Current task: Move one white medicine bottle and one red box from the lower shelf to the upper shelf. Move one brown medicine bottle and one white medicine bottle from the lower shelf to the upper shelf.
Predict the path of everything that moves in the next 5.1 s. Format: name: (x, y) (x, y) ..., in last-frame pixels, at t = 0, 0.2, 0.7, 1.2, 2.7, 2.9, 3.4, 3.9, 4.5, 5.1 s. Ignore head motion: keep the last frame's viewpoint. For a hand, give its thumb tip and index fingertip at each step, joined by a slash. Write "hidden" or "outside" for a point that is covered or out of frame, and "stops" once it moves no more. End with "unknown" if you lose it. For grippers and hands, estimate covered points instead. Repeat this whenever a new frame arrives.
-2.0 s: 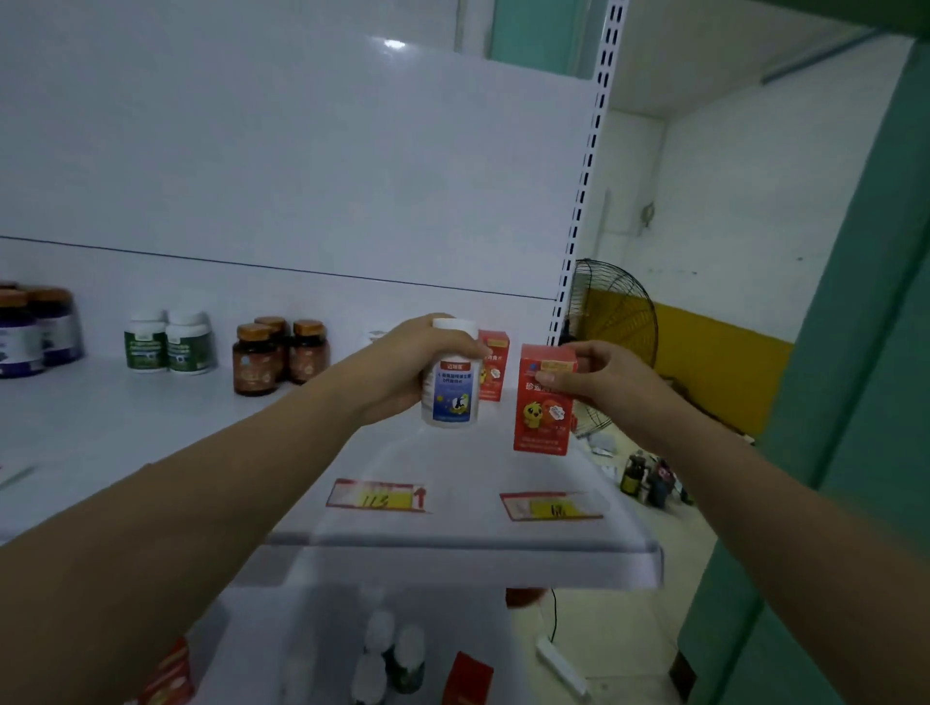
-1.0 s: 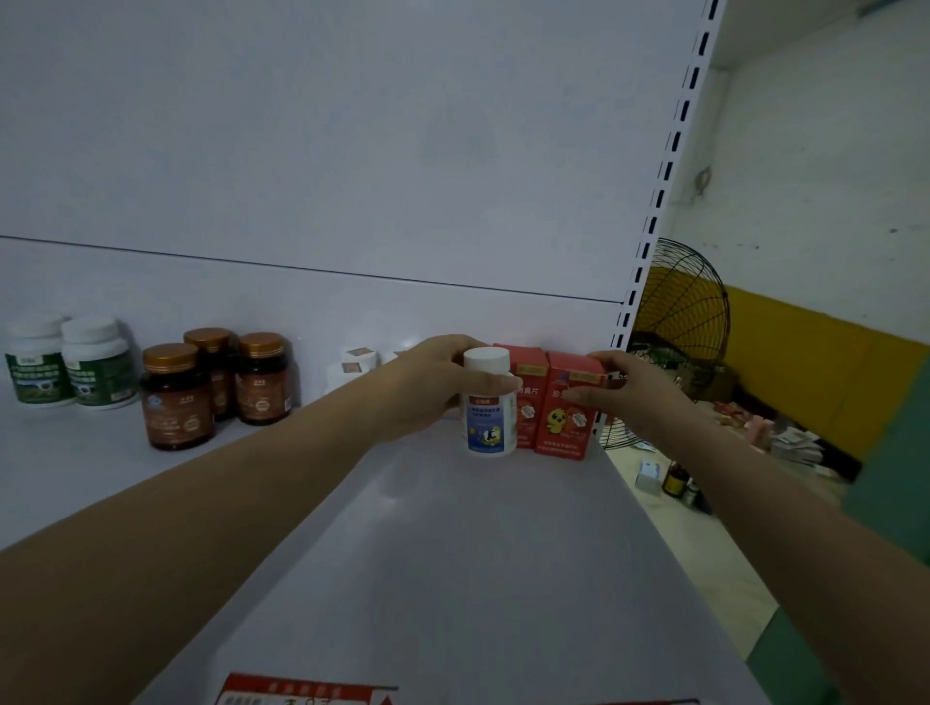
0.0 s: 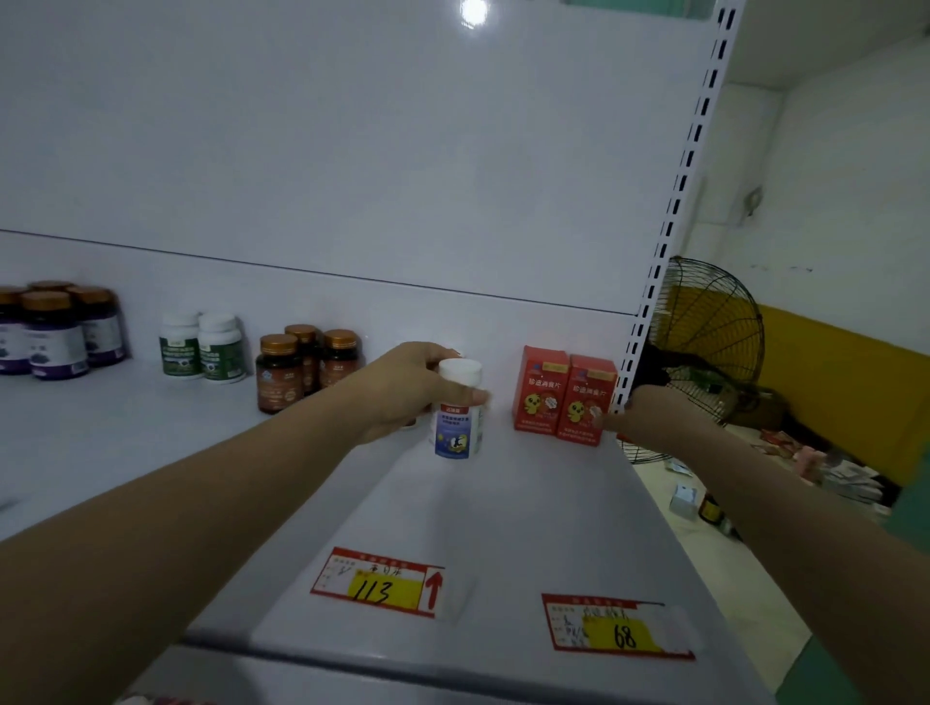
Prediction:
white bottle with light blue label: (458, 411) (412, 411) outside outside outside outside outside outside outside outside
left hand: (489, 399)/(476, 377) (440, 395)/(432, 370) outside outside outside outside outside outside outside outside
right hand: (592, 409)/(629, 433) (555, 432)/(578, 434) (118, 504)/(199, 536) outside outside outside outside outside outside outside

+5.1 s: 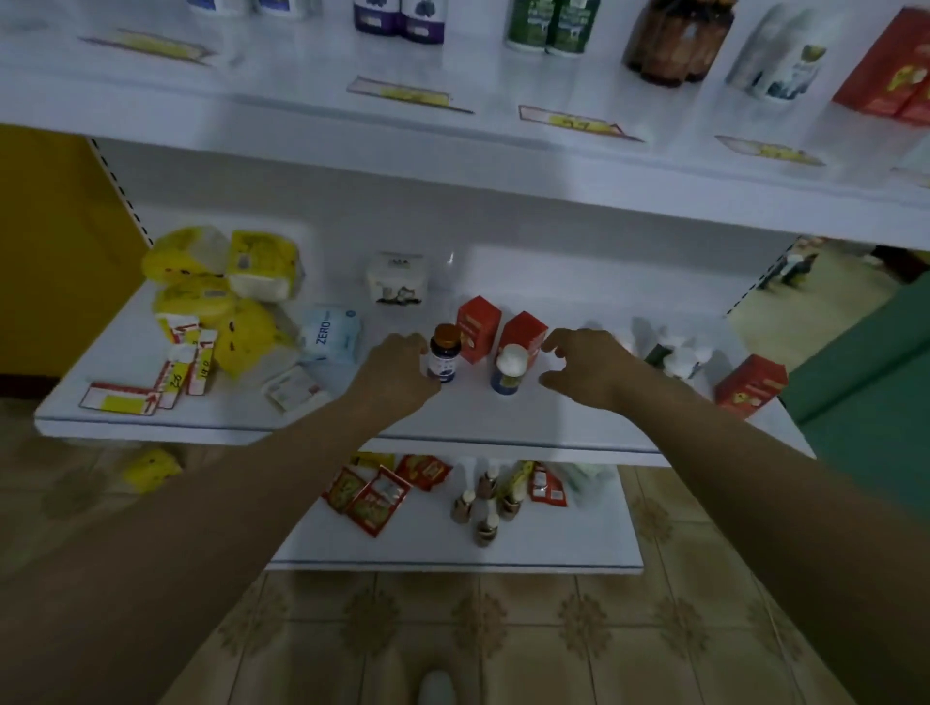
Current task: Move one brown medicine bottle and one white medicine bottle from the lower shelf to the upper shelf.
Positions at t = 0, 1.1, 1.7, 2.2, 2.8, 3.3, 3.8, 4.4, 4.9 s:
brown bottle with purple label: (443, 355) (414, 420) (112, 324) outside outside outside outside outside outside
white bottle with navy and yellow label: (509, 369) (496, 418) (280, 285) outside outside outside outside outside outside
left hand: (439, 378)/(423, 345) (436, 409)/(417, 390) (99, 226)/(112, 210) unknown
right hand: (540, 370)/(546, 347) (489, 402)/(504, 377) (187, 217)/(265, 161) outside outside outside outside outside outside

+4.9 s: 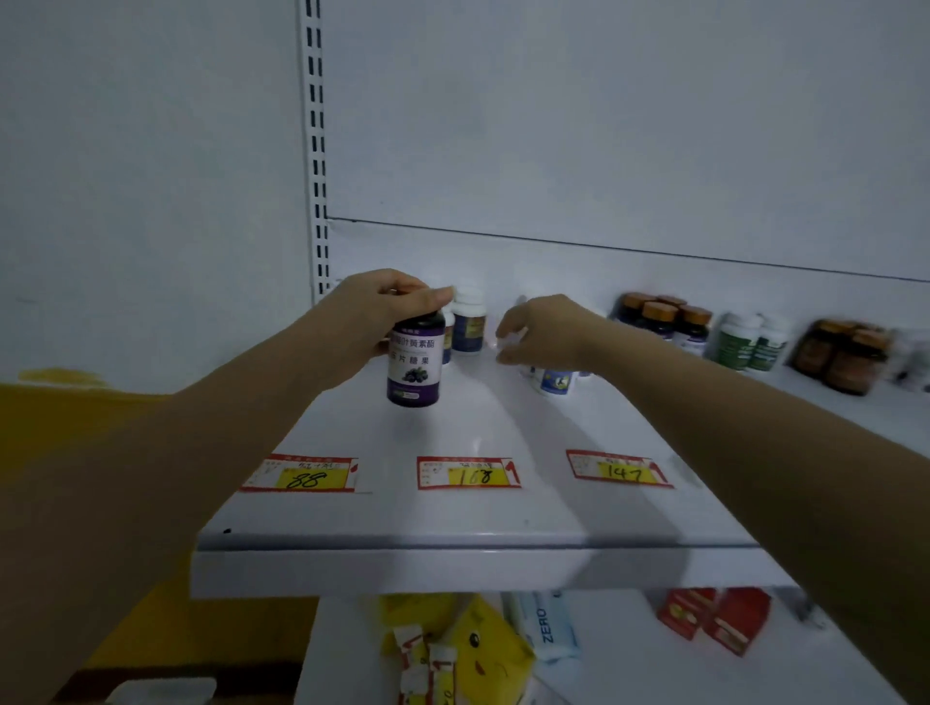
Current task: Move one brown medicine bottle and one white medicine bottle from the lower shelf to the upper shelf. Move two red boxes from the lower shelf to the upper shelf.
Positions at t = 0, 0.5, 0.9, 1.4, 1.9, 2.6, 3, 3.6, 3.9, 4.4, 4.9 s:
brown bottle with purple label: (416, 355) (570, 366) (599, 371) (580, 352) (575, 353) (543, 318) stops
red box with yellow chick: (687, 611) (687, 611) (687, 611) (687, 611) (687, 611) (687, 611) (687, 611) (687, 611) (687, 611) (695, 617) outside
red box with yellow chick: (737, 619) (737, 619) (737, 619) (737, 619) (737, 619) (737, 619) (737, 619) (737, 619) (737, 619) (747, 619) outside
left hand: (451, 291)/(440, 301) (720, 335)/(686, 330) (768, 354)/(722, 342) (713, 326)/(644, 306) (695, 334)/(689, 343) outside/(879, 451) outside (771, 667)/(733, 612) (697, 599)/(698, 546) (717, 626)/(685, 580) (851, 697)/(810, 683)
right hand: (496, 349)/(497, 330) (735, 415)/(717, 394) (844, 416)/(814, 395) (775, 388)/(754, 369) (777, 388)/(754, 368) outside outside (903, 693)/(844, 643) (809, 619)/(753, 570) (762, 619)/(735, 585) (861, 694)/(829, 675)

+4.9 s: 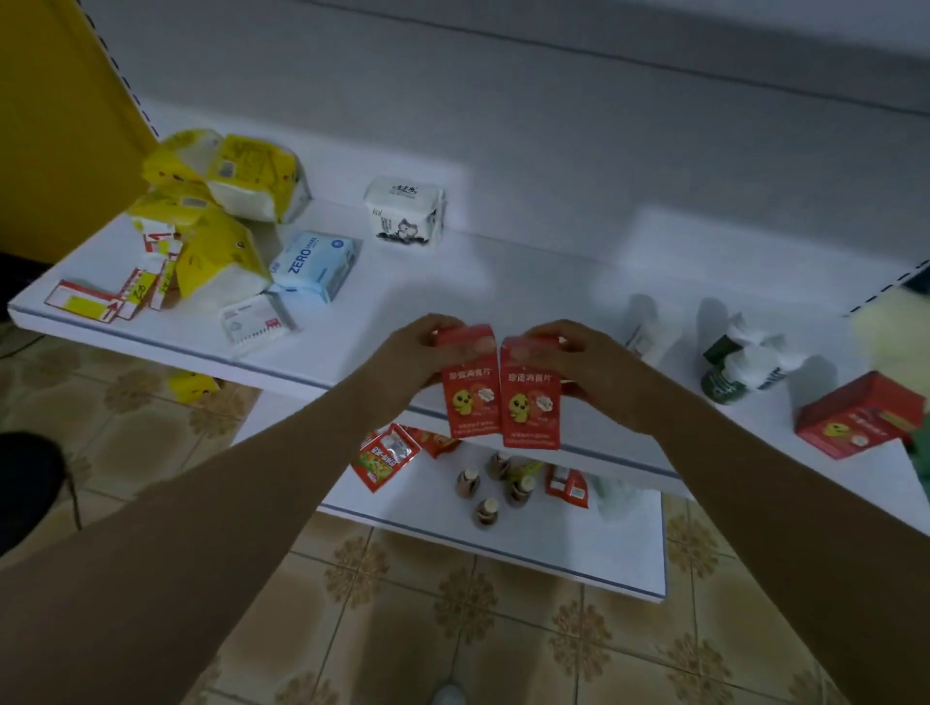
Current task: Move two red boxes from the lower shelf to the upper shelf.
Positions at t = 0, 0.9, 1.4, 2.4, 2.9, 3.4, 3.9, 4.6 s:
red box with yellow chick: (469, 382) hidden hidden outside outside outside outside outside
red box with yellow chick: (530, 392) hidden hidden outside outside outside outside outside

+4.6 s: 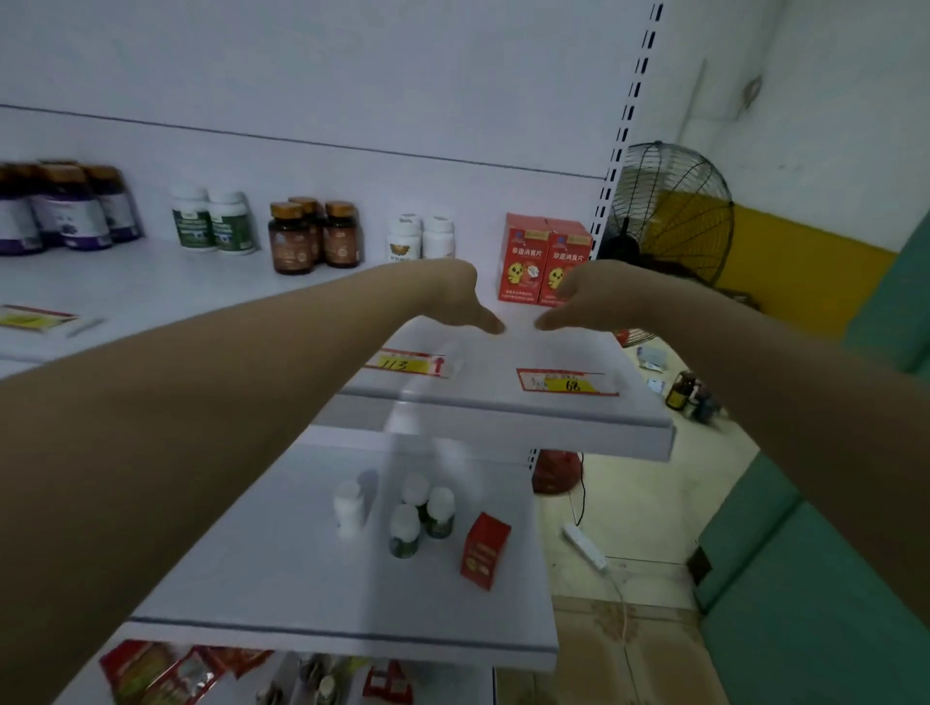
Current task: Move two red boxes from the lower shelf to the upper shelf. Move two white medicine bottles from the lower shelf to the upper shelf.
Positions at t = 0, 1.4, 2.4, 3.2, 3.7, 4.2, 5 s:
white bottle with green label: (404, 531) (404, 531) (340, 568) outside hidden outside (177, 230)
white bottle with green label: (439, 513) (439, 513) (390, 558) outside hidden outside (204, 233)
left hand: (509, 321)/(468, 286) (389, 543)/(392, 502) (355, 531)/(352, 535) unknown
right hand: (532, 322)/(558, 319) (443, 517)/(442, 482) (381, 543)/(398, 522) unknown

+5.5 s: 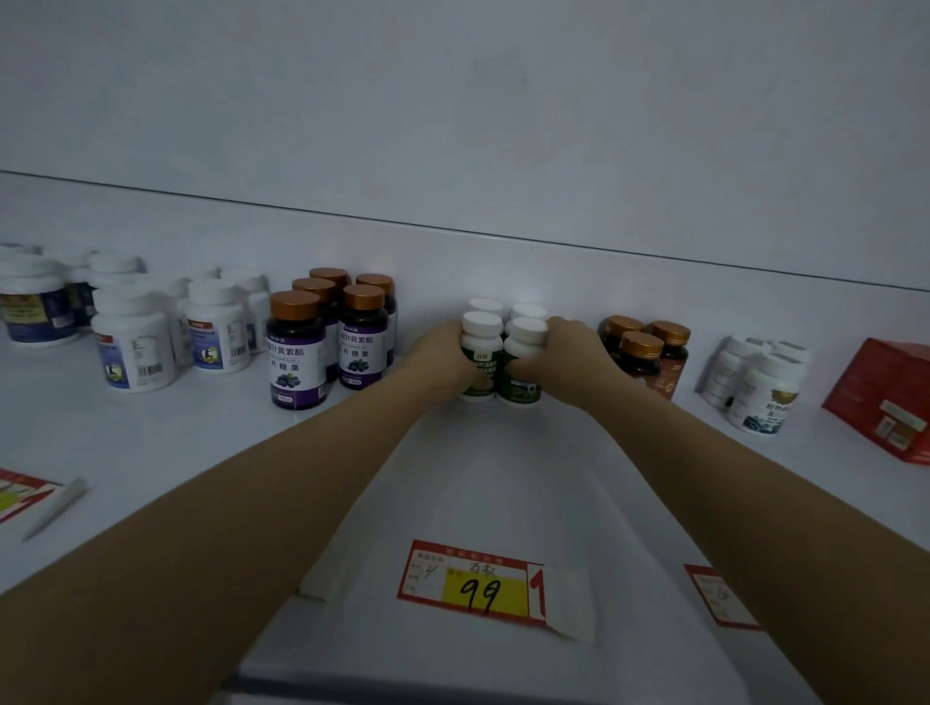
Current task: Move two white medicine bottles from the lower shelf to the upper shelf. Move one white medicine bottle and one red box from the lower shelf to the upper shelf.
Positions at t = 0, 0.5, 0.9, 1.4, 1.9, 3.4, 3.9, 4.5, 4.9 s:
left hand: (495, 377)/(486, 348) (482, 419)/(459, 382) (401, 643)/(375, 519) unknown
right hand: (510, 366)/(532, 352) (546, 432)/(575, 406) (617, 680)/(666, 598) unknown

